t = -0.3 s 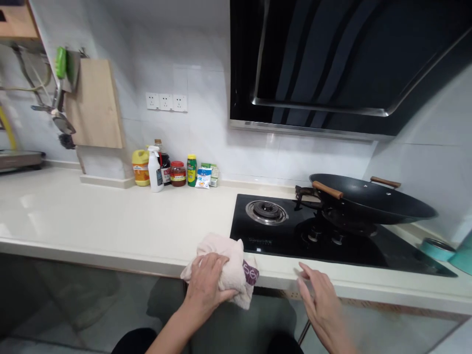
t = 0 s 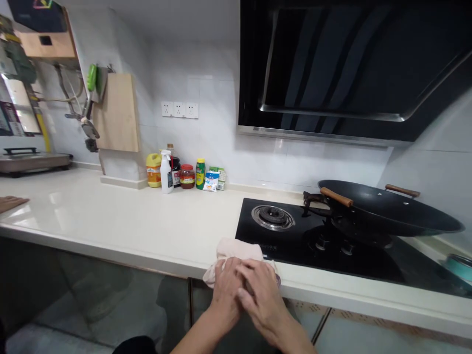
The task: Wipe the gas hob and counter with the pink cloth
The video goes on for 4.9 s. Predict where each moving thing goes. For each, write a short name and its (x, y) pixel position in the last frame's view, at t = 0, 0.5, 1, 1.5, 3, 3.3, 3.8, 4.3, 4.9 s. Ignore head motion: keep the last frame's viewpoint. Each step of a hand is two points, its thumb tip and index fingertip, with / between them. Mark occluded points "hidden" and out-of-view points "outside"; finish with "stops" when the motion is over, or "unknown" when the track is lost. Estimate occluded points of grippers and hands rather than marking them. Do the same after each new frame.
pale pink cloth with purple patch: (241, 262) (239, 267) (307, 277) (261, 266) (220, 254) (250, 233) (297, 242) (229, 238) (273, 253)
left hand: (251, 279)/(250, 268) (211, 264)/(221, 256) (212, 240)/(211, 241) (215, 242)/(211, 243) (208, 243)/(209, 241) (207, 243)/(208, 243) (210, 243)/(210, 242) (210, 239)/(208, 234) (211, 242)/(209, 242)
right hand: (243, 287)/(238, 266) (240, 288)/(238, 271) (323, 282)/(321, 277) (265, 268)/(267, 254) (222, 249)/(225, 245) (253, 228)/(255, 226) (294, 238)/(298, 238) (219, 241)/(223, 237) (280, 257)/(279, 252)

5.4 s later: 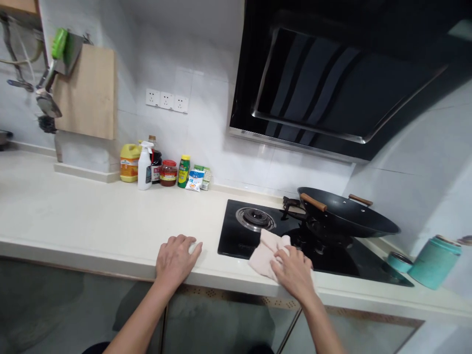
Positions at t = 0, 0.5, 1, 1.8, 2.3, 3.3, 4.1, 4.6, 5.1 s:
pale pink cloth with purple patch: (276, 256) (216, 261) (289, 269) (208, 264) (263, 275) (241, 246) (255, 250) (250, 251) (190, 240)
left hand: (198, 243)/(195, 243) (197, 243)/(195, 245) (196, 244)/(194, 244) (195, 243)/(194, 243) (196, 245)/(195, 246) (197, 245)/(196, 245) (263, 266)/(254, 237) (255, 263)/(255, 244) (198, 242)/(192, 230)
right hand: (275, 261)/(276, 258) (206, 275)/(211, 264) (298, 274)/(296, 272) (191, 286)/(199, 269) (270, 297)/(269, 277) (244, 248)/(243, 240) (278, 249)/(272, 248) (276, 255)/(276, 245) (274, 255)/(276, 245)

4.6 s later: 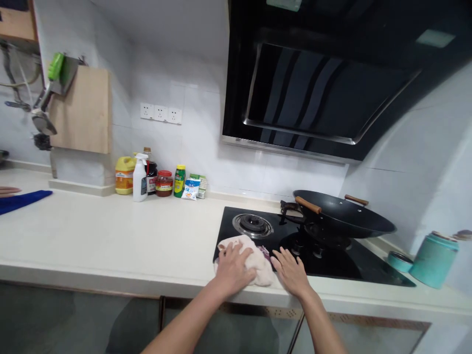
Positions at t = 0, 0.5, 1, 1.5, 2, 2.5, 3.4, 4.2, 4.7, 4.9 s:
pale pink cloth with purple patch: (246, 260) (185, 251) (219, 255) (253, 254) (228, 236) (211, 252) (249, 255) (215, 235) (201, 251) (203, 255)
left hand: (252, 272)/(252, 252) (194, 253)/(188, 240) (229, 264)/(225, 246) (274, 271)/(261, 246) (238, 240)/(230, 229) (220, 260)/(214, 247) (265, 267)/(256, 245) (226, 237)/(217, 226) (207, 259)/(203, 242) (212, 263)/(207, 245)

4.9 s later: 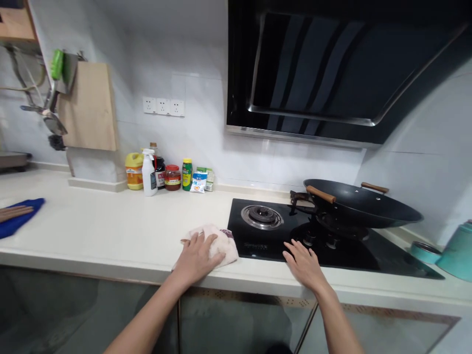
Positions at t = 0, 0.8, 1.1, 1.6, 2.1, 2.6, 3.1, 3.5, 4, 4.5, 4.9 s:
pale pink cloth with purple patch: (211, 247) (218, 256) (219, 253) (223, 236) (223, 231) (218, 253) (219, 255) (205, 249) (197, 256) (250, 272) (235, 270)
left hand: (220, 254)/(214, 237) (232, 264)/(222, 244) (232, 262)/(224, 241) (235, 240)/(227, 225) (235, 235)/(226, 222) (233, 261)/(225, 240) (231, 262)/(224, 242) (212, 256)/(208, 239) (208, 261)/(202, 247) (261, 293)/(257, 266) (233, 291)/(238, 267)

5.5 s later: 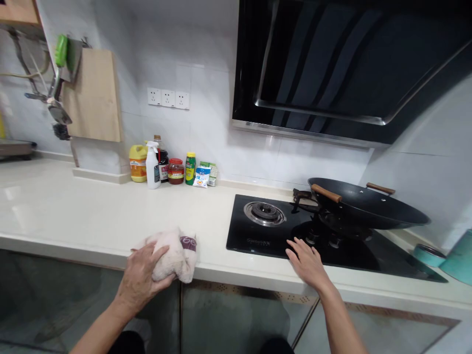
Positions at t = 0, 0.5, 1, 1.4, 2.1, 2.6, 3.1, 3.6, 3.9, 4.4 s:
pale pink cloth with purple patch: (168, 255) (173, 256) (222, 265) (238, 265) (176, 255) (171, 255) (204, 261) (219, 263) (221, 263) (225, 263)
left hand: (168, 268)/(167, 249) (182, 269)/(175, 251) (231, 282)/(226, 261) (244, 285)/(243, 263) (177, 268)/(176, 250) (176, 267)/(170, 250) (209, 276)/(207, 256) (225, 277)/(222, 256) (230, 279)/(224, 258) (233, 279)/(228, 256)

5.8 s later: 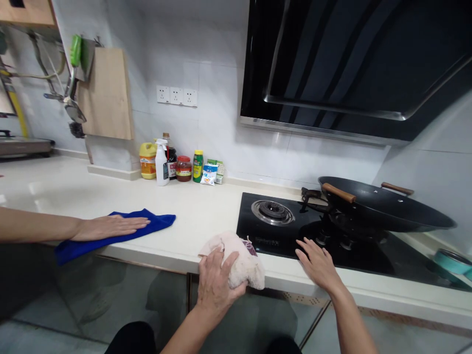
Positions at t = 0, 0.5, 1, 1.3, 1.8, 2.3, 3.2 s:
pale pink cloth with purple patch: (233, 260) (233, 260) (233, 260) (233, 260) (233, 260) (260, 266) (177, 241)
left hand: (240, 276)/(236, 255) (240, 276)/(236, 255) (241, 276)/(236, 255) (240, 276)/(235, 256) (240, 276)/(236, 256) (273, 290)/(268, 262) (180, 245)/(177, 229)

